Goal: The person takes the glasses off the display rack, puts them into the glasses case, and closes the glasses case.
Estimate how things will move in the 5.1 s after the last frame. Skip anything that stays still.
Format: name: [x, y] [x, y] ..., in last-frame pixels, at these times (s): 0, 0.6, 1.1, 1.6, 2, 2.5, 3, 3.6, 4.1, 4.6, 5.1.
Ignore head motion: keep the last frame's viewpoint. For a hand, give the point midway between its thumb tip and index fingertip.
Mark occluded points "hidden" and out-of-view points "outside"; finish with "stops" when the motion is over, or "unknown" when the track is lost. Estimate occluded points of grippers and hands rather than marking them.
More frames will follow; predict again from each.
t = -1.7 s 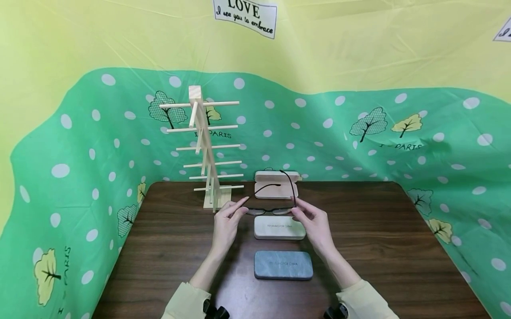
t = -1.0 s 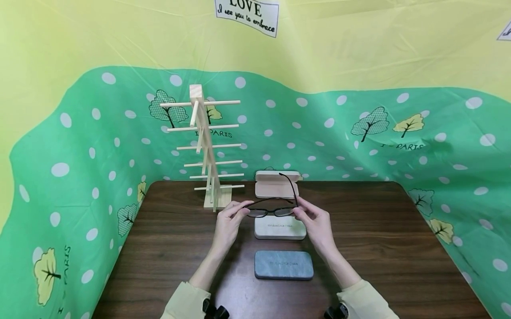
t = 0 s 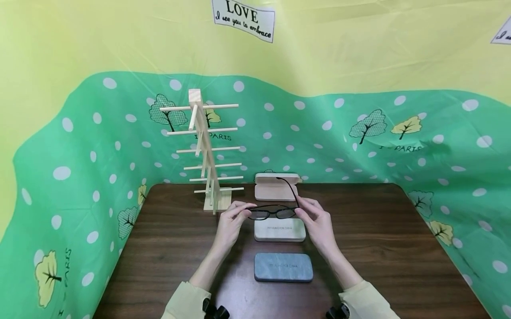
black-framed glasses: [272, 214] [275, 213] [275, 212] [275, 211] [276, 207] [279, 201] [277, 195] [277, 191] stops
left hand: [261, 208] [263, 207] [263, 206] [264, 205] [263, 204] [264, 198] [264, 193] [266, 188] stops
right hand: [304, 203] [305, 206] [305, 207] [304, 207] [304, 202] [307, 198] [304, 192] [302, 188] stops

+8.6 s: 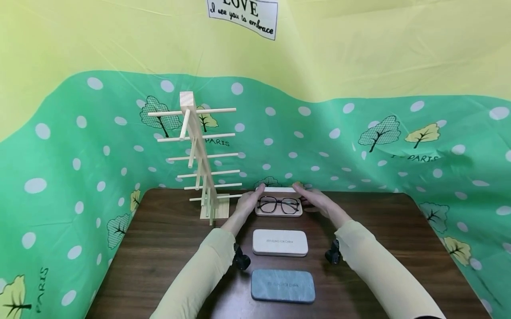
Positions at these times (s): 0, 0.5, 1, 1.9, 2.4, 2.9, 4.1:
left hand: [268, 190] [268, 191] [268, 193] [267, 194] [267, 195] [267, 194] [267, 200]
right hand: [306, 189] [305, 193] [305, 195] [302, 199] stops

